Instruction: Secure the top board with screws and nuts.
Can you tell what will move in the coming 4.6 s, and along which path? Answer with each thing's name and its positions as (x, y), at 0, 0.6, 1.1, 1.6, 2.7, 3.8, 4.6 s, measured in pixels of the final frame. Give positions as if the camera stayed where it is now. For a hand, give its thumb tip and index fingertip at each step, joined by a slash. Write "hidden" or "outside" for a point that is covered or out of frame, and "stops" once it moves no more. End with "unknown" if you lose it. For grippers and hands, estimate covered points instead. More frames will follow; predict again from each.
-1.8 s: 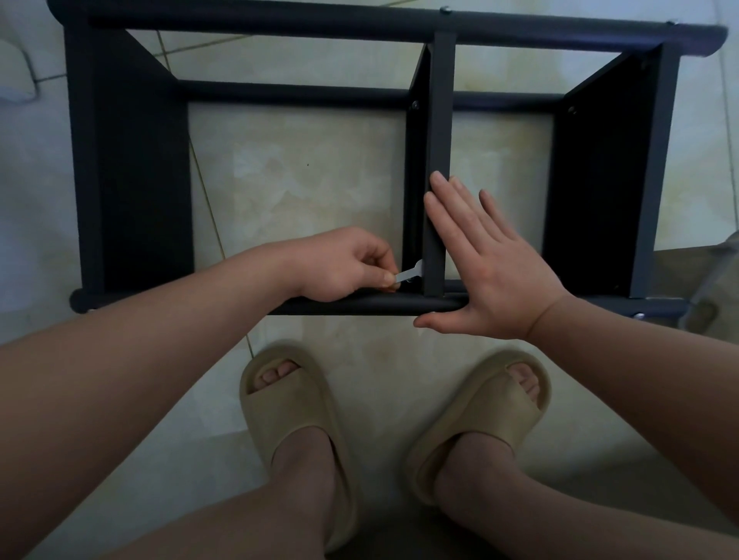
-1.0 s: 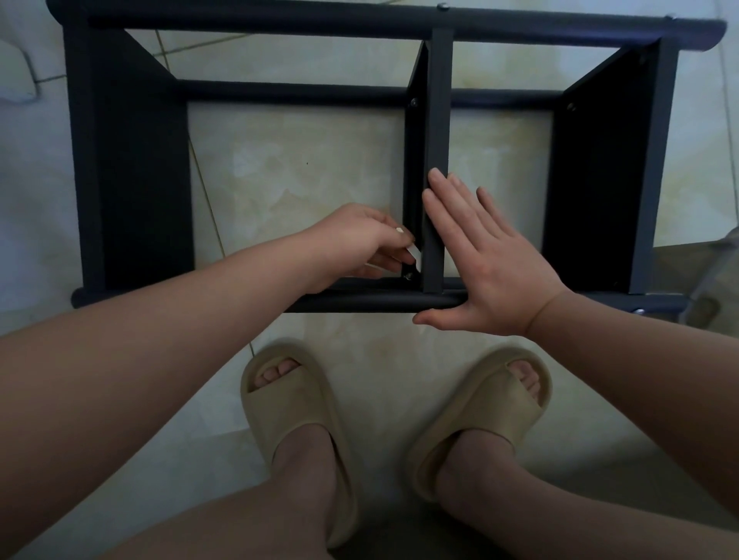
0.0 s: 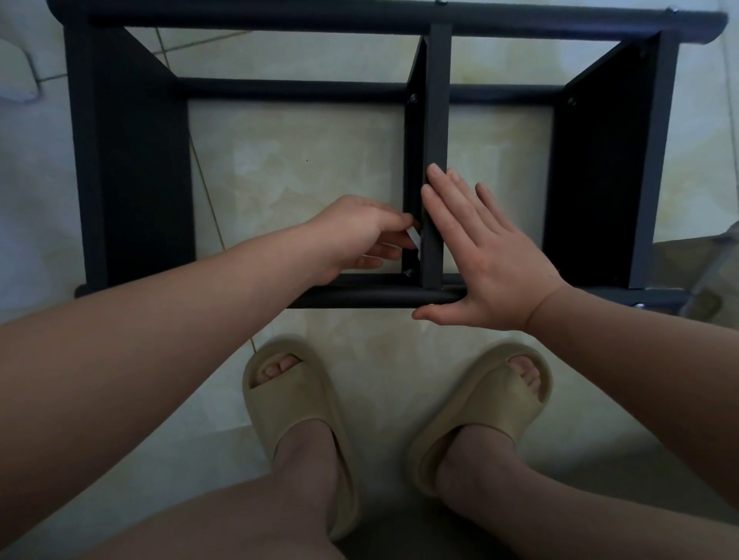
small silver wrench: (413, 237) (413, 242) (409, 251) (407, 260) (410, 258) (412, 240) (413, 244)
left hand: (411, 217)/(416, 227) (409, 228)/(411, 241) (397, 238)/(400, 251) (393, 254)/(397, 264) (401, 253)/(408, 252) (410, 222)/(415, 228) (406, 228)/(415, 242)

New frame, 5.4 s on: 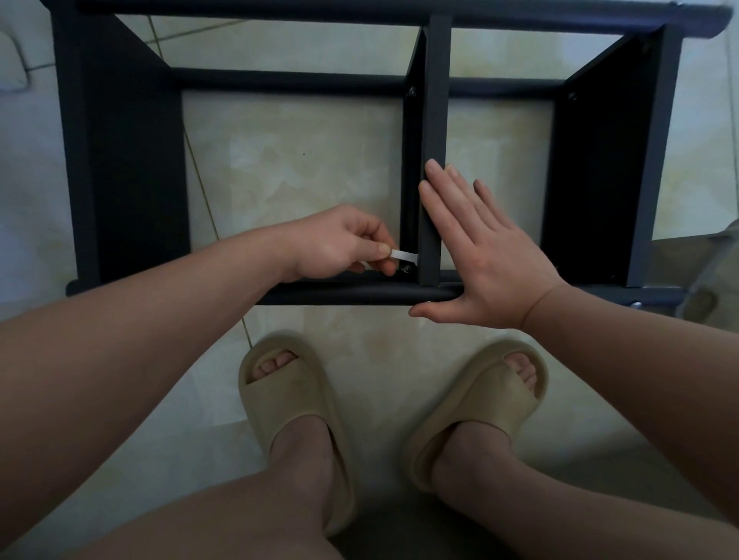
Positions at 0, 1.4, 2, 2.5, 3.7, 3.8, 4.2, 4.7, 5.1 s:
small silver wrench: (403, 255) (387, 35) outside (393, 23) (436, 392) (437, 390) (408, 371) (449, 373) (452, 350)
black three-tier shelf rack: (395, 156) (394, 176) (394, 173) (373, 215) (438, 425) (435, 417) (433, 394) (428, 378) (425, 375)
left hand: (388, 251)/(395, 260) (341, 28)/(350, 43) outside (336, 18)/(337, 31) (392, 407)/(399, 398) (385, 402)/(395, 401) (360, 355)/(374, 393) (436, 357)/(454, 386) (449, 327)/(448, 336)
right hand: (408, 301)/(429, 181) (471, 146)/(487, 36) (518, 22)/(502, 0) (571, 127)/(571, 83) (504, 528)/(584, 304) (504, 526)/(572, 288) (474, 510)/(527, 290) (468, 502)/(512, 294) (466, 496)/(508, 293)

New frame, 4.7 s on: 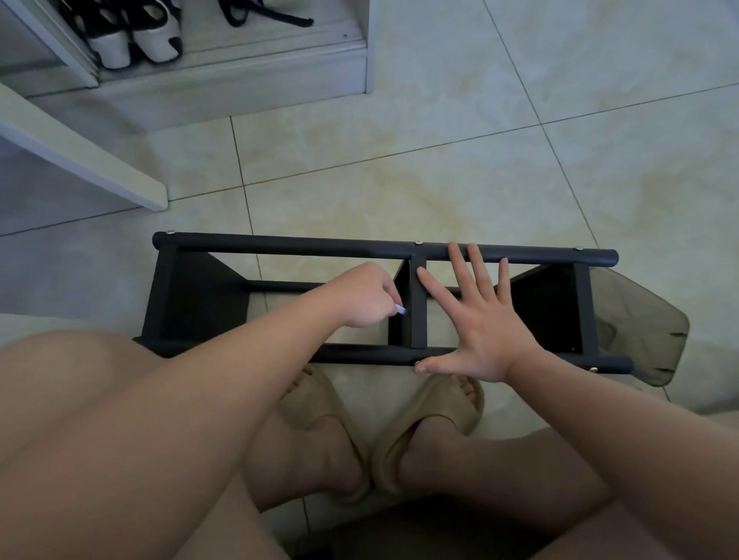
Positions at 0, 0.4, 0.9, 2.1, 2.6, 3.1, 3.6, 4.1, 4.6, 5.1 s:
small silver wrench: (400, 309) (403, 305) (405, 301) (405, 312) (402, 316) (398, 328) (398, 333) (401, 308) (404, 299) (405, 298)
left hand: (394, 306)/(401, 311) (400, 293)/(400, 297) (401, 282)/(405, 289) (397, 301)/(405, 309) (388, 304)/(399, 314) (385, 323)/(394, 333) (384, 333)/(394, 339) (390, 309)/(399, 310) (402, 287)/(405, 289) (401, 281)/(403, 288)

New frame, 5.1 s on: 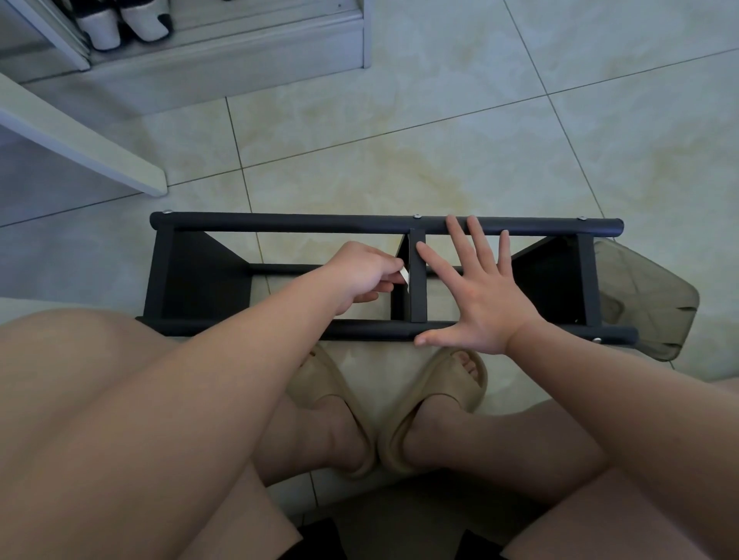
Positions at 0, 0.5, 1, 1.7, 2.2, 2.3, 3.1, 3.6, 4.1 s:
small silver wrench: (404, 275) (404, 284) (402, 292) (396, 302) (398, 310) (396, 302) (399, 285) (404, 284) (406, 286)
left hand: (400, 258)/(402, 266) (397, 271)/(402, 278) (392, 280)/(399, 287) (381, 291)/(387, 303) (384, 310)/(388, 317) (377, 300)/(382, 309) (399, 263)/(398, 266) (400, 269)/(402, 274) (405, 273)/(403, 282)

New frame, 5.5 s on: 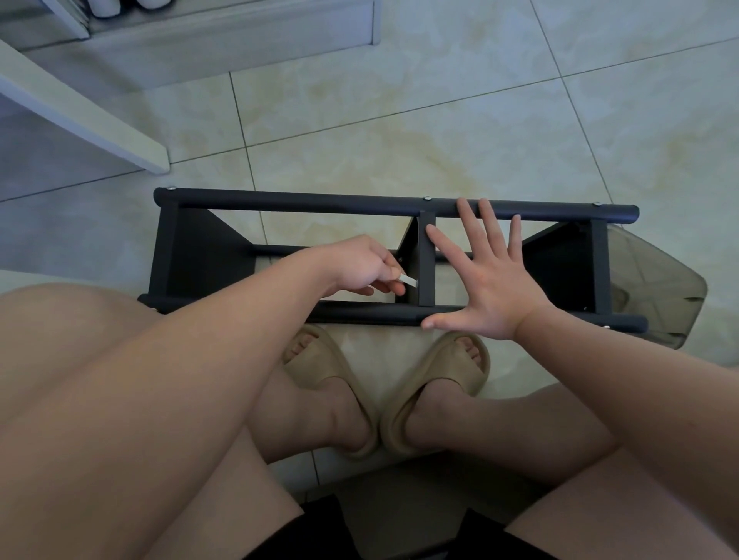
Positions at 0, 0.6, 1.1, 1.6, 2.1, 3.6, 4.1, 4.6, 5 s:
left hand: (395, 270)/(401, 279) (394, 290)/(401, 296) (390, 275)/(400, 281) (411, 252)/(408, 257) (411, 253)/(410, 257) (401, 262)/(407, 269) (393, 281)/(399, 288) (395, 294)/(401, 300) (389, 273)/(398, 282)

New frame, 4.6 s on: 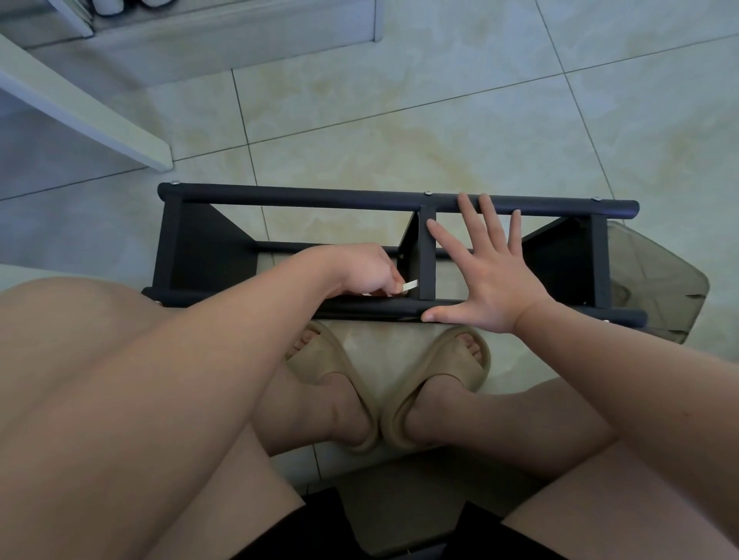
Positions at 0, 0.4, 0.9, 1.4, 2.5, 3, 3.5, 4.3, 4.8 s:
small silver wrench: (408, 285) (402, 279) (412, 259) (412, 263) (414, 251) (413, 265) (409, 271) (401, 283) (402, 285)
left hand: (395, 290)/(401, 296) (389, 270)/(398, 278) (410, 246)/(411, 250) (413, 248)/(414, 253) (411, 238)/(414, 243) (407, 254)/(414, 263) (397, 257)/(406, 266) (379, 279)/(392, 291) (382, 285)/(388, 291)

